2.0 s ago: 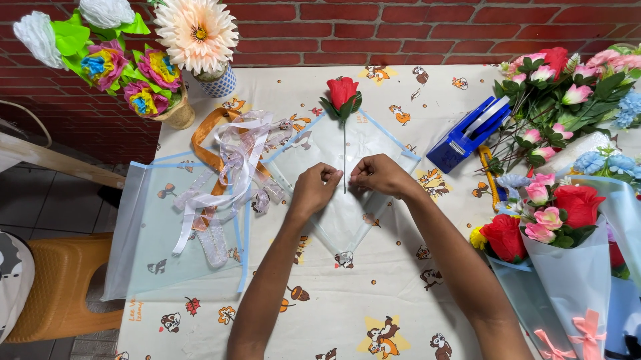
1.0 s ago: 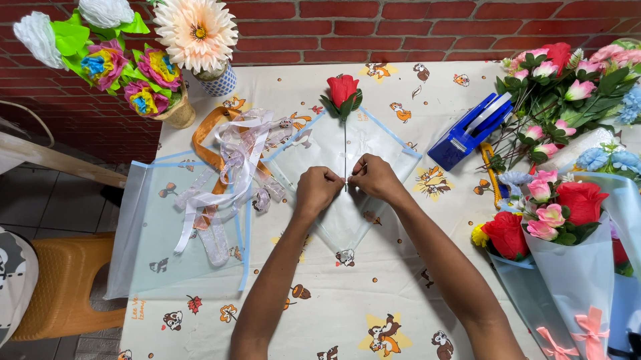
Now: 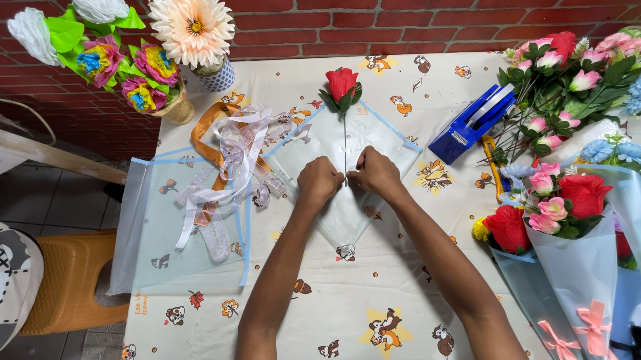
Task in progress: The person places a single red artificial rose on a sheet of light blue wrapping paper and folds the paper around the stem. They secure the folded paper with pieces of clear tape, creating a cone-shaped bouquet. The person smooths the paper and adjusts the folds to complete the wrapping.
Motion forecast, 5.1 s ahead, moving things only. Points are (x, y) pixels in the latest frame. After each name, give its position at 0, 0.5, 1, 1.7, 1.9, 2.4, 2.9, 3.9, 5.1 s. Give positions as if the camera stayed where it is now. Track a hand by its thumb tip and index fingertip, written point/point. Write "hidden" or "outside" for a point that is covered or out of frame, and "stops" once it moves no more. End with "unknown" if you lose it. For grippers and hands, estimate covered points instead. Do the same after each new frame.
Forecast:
left hand: (339, 178)/(336, 178) (340, 171)/(327, 171) (333, 176)/(327, 170) (331, 248)/(327, 242) (342, 247)/(336, 244) (343, 245)/(342, 241) (348, 247)/(350, 235) (308, 190)/(303, 172) (300, 176)/(297, 157)
right hand: (350, 176)/(361, 166) (350, 173)/(365, 166) (359, 175)/(366, 164) (348, 259)/(354, 248) (349, 255)/(352, 249) (352, 249)/(352, 240) (358, 247)/(357, 241) (357, 260)/(363, 258) (469, 127)/(464, 136)

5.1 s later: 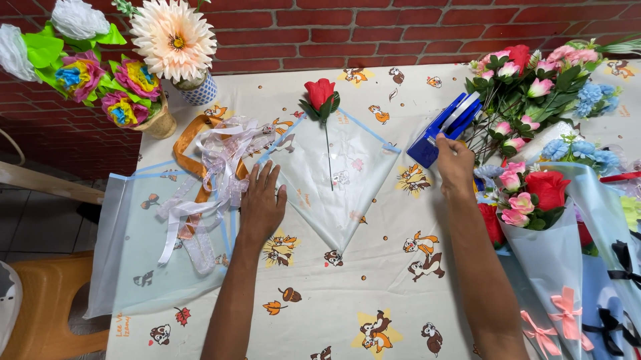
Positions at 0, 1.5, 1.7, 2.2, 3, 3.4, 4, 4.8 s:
piece of clear tape: hidden (394, 165) (328, 167) hidden hidden hidden hidden hidden
left hand: (283, 187)/(279, 168) (284, 183)/(280, 165) (284, 185)/(281, 167) (285, 186)/(281, 173) (284, 186)/(284, 169) (284, 187)/(283, 173) (284, 185)/(279, 165) (340, 253)/(335, 237)
right hand: (440, 134)/(437, 142) (392, 167)/(392, 167) (331, 172)/(329, 167) (280, 157)/(274, 147) (278, 162)/(275, 138) (262, 157)/(280, 137) (311, 144)/(312, 152) (466, 143)/(455, 144)

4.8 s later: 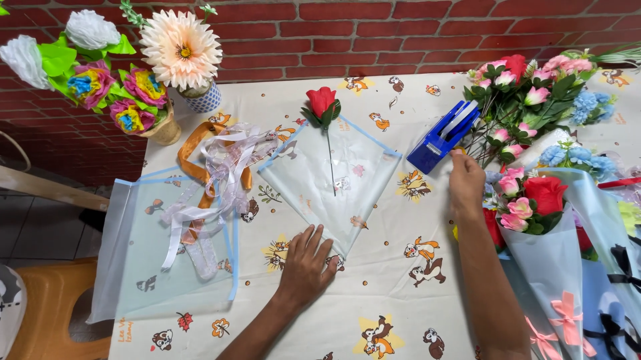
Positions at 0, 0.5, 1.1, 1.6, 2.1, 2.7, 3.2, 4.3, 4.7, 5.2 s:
piece of clear tape: hidden hidden hidden (408, 172) (328, 205) (326, 214) (330, 212) (321, 216) hidden hidden
left hand: (335, 258)/(330, 242) (340, 263)/(336, 244) (341, 263)/(337, 242) (341, 262)/(337, 242) (340, 266)/(338, 245) (321, 238)/(318, 221) (310, 207)/(291, 180) (324, 220)/(289, 178) stops
right hand: (458, 151)/(448, 151) (441, 140)/(445, 147) (431, 153)/(432, 158) (406, 175)/(404, 176) (349, 221)/(329, 204) (335, 234)/(325, 208) (338, 239)/(330, 204) (336, 225)/(328, 218) (335, 225)/(330, 205) (327, 229)/(335, 198)

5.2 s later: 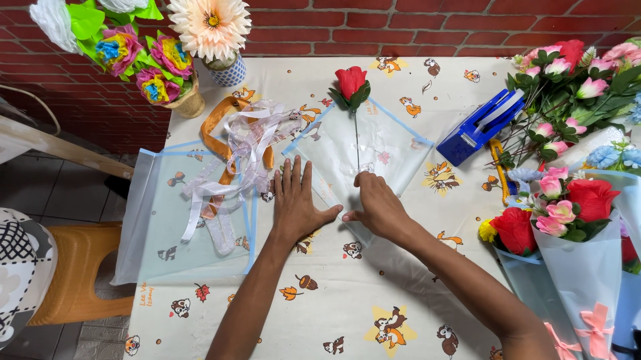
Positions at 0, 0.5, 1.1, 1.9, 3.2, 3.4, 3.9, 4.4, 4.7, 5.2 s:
left hand: (342, 210)/(309, 164) (342, 202)/(307, 159) (373, 247)/(368, 241) (372, 251)/(370, 247) (369, 260)/(371, 249) (369, 263)/(370, 251) (365, 266)/(369, 248) (366, 265)/(372, 247) (367, 266)/(373, 246) (369, 252)/(373, 248)
right hand: (345, 219)/(356, 188) (364, 199)/(378, 191) (379, 242)/(380, 240) (375, 247)/(376, 244) (374, 241)/(375, 240) (369, 243)/(371, 237) (366, 237)/(369, 232) (374, 227)/(377, 220) (373, 226)/(374, 215) (413, 199)/(412, 187)

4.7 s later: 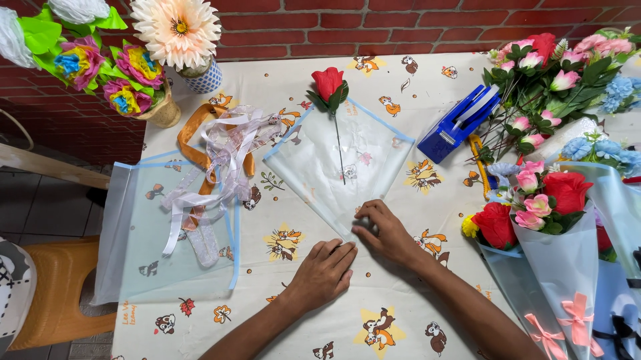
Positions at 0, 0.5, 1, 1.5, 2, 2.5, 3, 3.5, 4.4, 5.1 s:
light blue translucent wrapping paper: (340, 167) (341, 168) (328, 171) (318, 171) stops
left hand: (350, 270)/(355, 249) (351, 256)/(355, 252) (352, 251)/(354, 248) (348, 251)/(345, 245) (348, 252)/(340, 240) (348, 253)/(347, 242) (359, 273)/(352, 243) (363, 281)/(354, 243) stops
right hand: (354, 229)/(355, 218) (394, 199)/(392, 187) (377, 198)/(378, 186) (342, 176)/(340, 157) (333, 185)/(331, 161) (323, 194)/(315, 166) (320, 192)/(312, 165) (303, 161)/(297, 134) (293, 181)/(294, 151) (298, 158)/(294, 131)

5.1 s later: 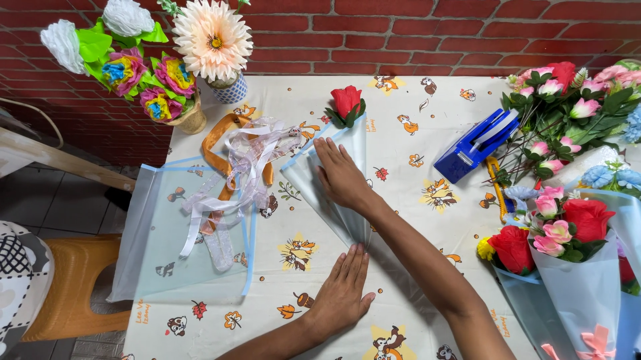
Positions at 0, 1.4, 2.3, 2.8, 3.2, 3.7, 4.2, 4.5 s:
light blue translucent wrapping paper: (335, 180) (336, 182) (339, 185) (338, 181) (341, 178) (344, 177) stops
left hand: (374, 293)/(367, 254) (324, 218)/(315, 230) (342, 220)/(332, 198) (339, 217)/(328, 199) (356, 198)/(341, 180) (349, 185)/(342, 179) (349, 181)/(351, 168) (350, 180)/(350, 169)
right hand: (319, 168)/(316, 142) (331, 187)/(319, 171) (333, 187)/(322, 163) (349, 186)/(355, 161) (357, 196)/(351, 173) (355, 198)/(347, 175) (355, 198)/(351, 175) (351, 254)/(341, 233)

